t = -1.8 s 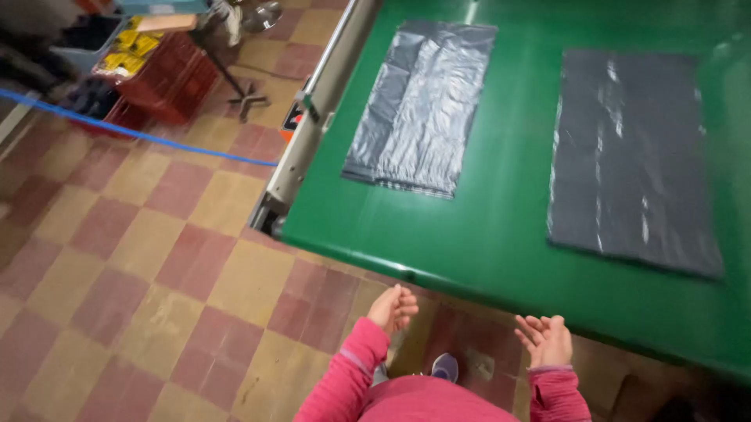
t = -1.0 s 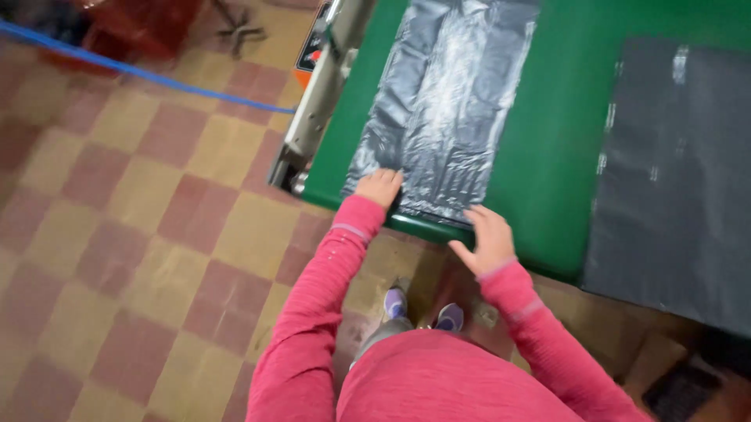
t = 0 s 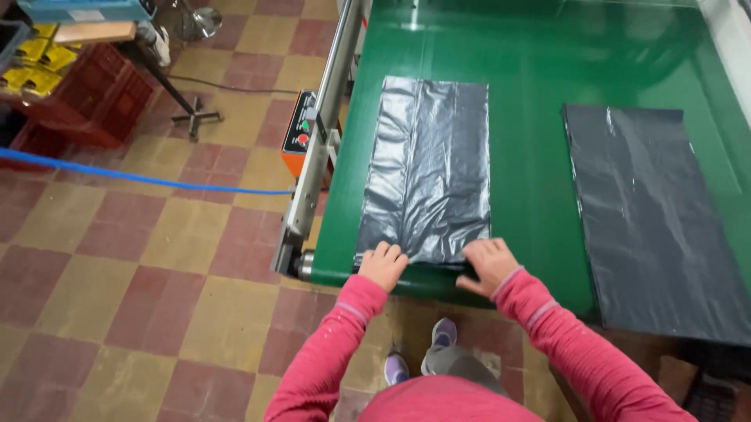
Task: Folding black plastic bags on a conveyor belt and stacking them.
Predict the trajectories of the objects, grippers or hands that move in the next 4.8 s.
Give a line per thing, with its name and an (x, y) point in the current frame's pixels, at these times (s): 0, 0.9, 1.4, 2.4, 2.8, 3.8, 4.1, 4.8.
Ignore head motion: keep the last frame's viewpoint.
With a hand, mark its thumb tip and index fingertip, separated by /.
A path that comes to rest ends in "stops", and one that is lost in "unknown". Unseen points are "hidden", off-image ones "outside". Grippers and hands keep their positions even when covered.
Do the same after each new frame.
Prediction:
black plastic bag: (428, 170) (448, 189) (448, 185) (433, 202) (458, 220) stops
black plastic bag: (651, 217) (651, 217) (651, 217) (651, 217) (651, 217) (604, 225) (599, 230) (561, 235)
left hand: (400, 266)/(402, 263) (400, 142)/(394, 136) (378, 159)/(408, 171) (408, 225)/(392, 183) (430, 262)/(422, 260) (600, 304)/(617, 296) (604, 236)/(594, 224) (611, 174)/(585, 165)
right hand: (460, 278)/(465, 252) (486, 142)/(488, 131) (481, 162)/(481, 151) (459, 201)/(480, 171) (426, 270)/(422, 245) (696, 340)/(693, 293) (746, 255)/(740, 245) (637, 168)/(637, 158)

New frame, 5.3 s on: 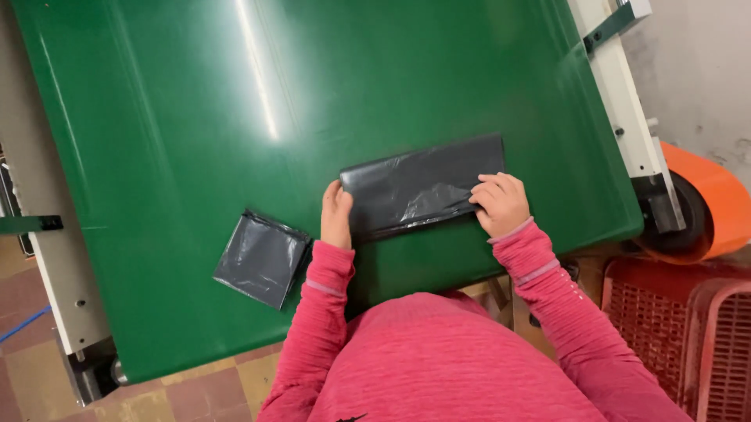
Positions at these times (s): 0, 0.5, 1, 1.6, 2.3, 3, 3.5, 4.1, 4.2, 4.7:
black plastic bag: (262, 259) (262, 259) (262, 259) (288, 271) (302, 296) (549, 371) hidden hidden hidden hidden
black plastic bag: (422, 188) (441, 198) (471, 194) (259, 268) (290, 325) (549, 372) (560, 382) stops
black plastic bag: hidden hidden hidden hidden hidden hidden (154, 301) (168, 304) (193, 278) (157, 290)
left hand: (344, 194)/(339, 179) (410, 260)/(409, 251) (443, 175)/(423, 166) (239, 264)/(222, 252) (277, 321)/(276, 310) (375, 421)/(373, 409) (267, 404)/(260, 399) (204, 352)/(198, 344) (204, 351)/(203, 348) (187, 389)/(184, 380)
right hand: (479, 207)/(475, 201) (414, 255)/(406, 225) (487, 203)/(473, 196) (306, 265)/(304, 241) (319, 306)/(323, 272) (556, 392)/(559, 398) (389, 330)/(392, 318) (330, 310)/(338, 305) (326, 307)/(340, 301) (291, 335)/(284, 321)

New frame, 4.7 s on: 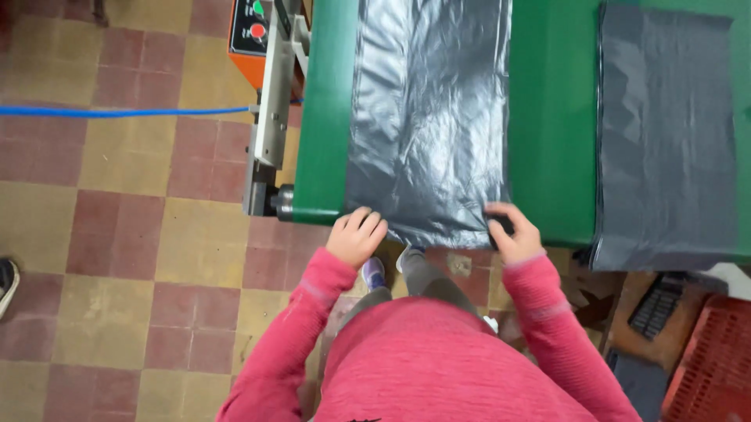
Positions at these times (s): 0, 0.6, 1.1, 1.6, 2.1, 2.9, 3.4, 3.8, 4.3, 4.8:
black plastic bag: (429, 117) (455, 93) (456, 88) (445, 119) (445, 131) (473, 137) (450, 140) stops
black plastic bag: (667, 135) (667, 135) (667, 135) (667, 135) (667, 135) (667, 135) (667, 135) (666, 127) (642, 141) (605, 133)
left hand: (377, 233)/(383, 222) (414, 27)/(410, 19) (420, 40)/(408, 20) (344, 83)/(381, 91) (393, 169)/(391, 165) (455, 116)/(430, 110) unknown
right hand: (492, 223)/(490, 208) (573, 33)/(525, 63) (483, 45)/(491, 24) (492, 148)/(486, 140) (421, 182)/(416, 153) (504, 184)/(493, 177) unknown

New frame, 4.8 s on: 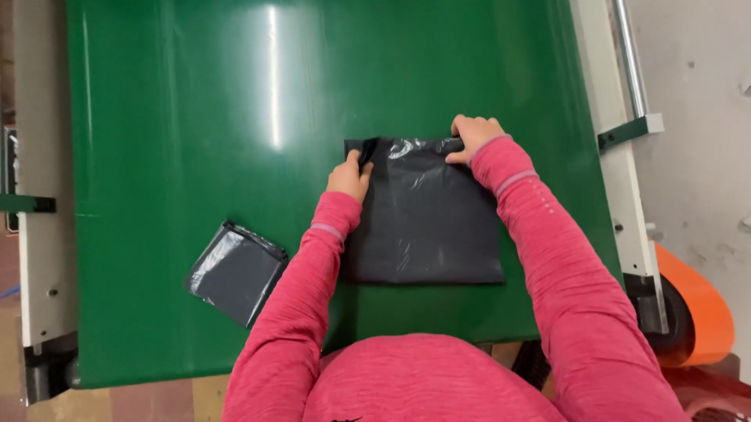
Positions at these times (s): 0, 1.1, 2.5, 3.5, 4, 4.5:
black plastic bag: (237, 273) (237, 273) (253, 265) outside outside hidden
black plastic bag: (422, 211) (417, 264) (232, 267) outside outside outside
left hand: (371, 165)/(357, 157) (374, 295)/(371, 289) (223, 246)/(211, 239) outside outside outside
right hand: (448, 158)/(458, 133) (386, 310)/(383, 284) (276, 271)/(282, 247) outside outside (452, 418)/(464, 412)

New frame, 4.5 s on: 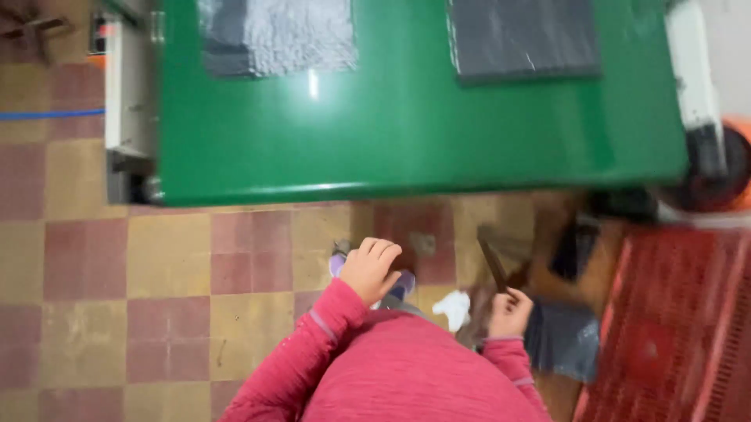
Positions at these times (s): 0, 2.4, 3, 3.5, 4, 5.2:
black plastic bag: (279, 33) hidden (290, 51) (316, 62) (292, 70) (356, 109)
left hand: (397, 277)/(399, 252) (171, 260)/(170, 251) (239, 68)/(240, 52) (250, 4)/outside (196, 59)/(251, 66) (328, 88)/(324, 96)
right hand: (501, 296)/(513, 290) (199, 158)/(186, 168) (387, 71)/(409, 69) outside (353, 70)/(339, 59) (388, 124)/(382, 122)

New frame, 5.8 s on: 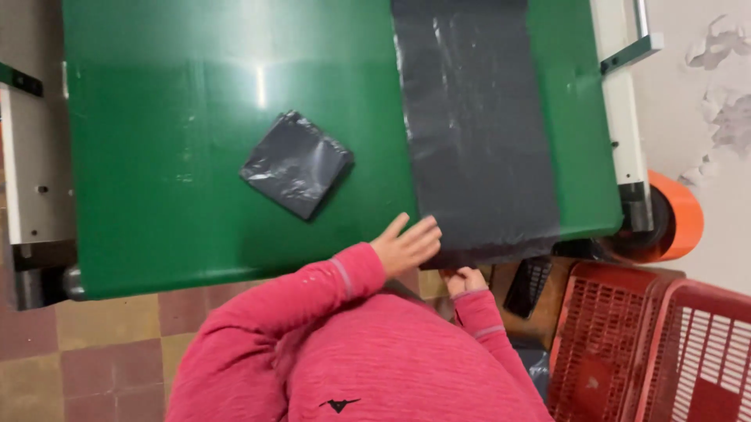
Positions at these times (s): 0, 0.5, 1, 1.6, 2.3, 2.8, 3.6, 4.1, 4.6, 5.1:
black plastic bag: (297, 164) (297, 164) (297, 164) (297, 164) (297, 164) (297, 164) (327, 169) (400, 310) (523, 376) hidden
black plastic bag: (479, 129) (473, 148) (451, 136) (457, 149) (492, 180) (502, 176) (332, 156) (411, 312) (533, 380) (534, 376)
left hand: (418, 254)/(436, 241) (479, 233)/(484, 220) (414, 61)/(402, 53) (367, 103)/(401, 112) (476, 206)/(459, 202) (490, 154)/(483, 145) (299, 149)/(277, 133) (382, 314)/(401, 304) (409, 392)/(421, 375) (348, 374)/(348, 354)
right hand: (458, 266)/(452, 249) (590, 219)/(595, 205) (520, 68)/(537, 46) (522, 161)/(518, 151) (452, 235)/(445, 214) (519, 196)/(502, 192) (338, 177)/(353, 160) (405, 309)/(417, 283) (530, 398)/(542, 397) (476, 363)/(487, 357)

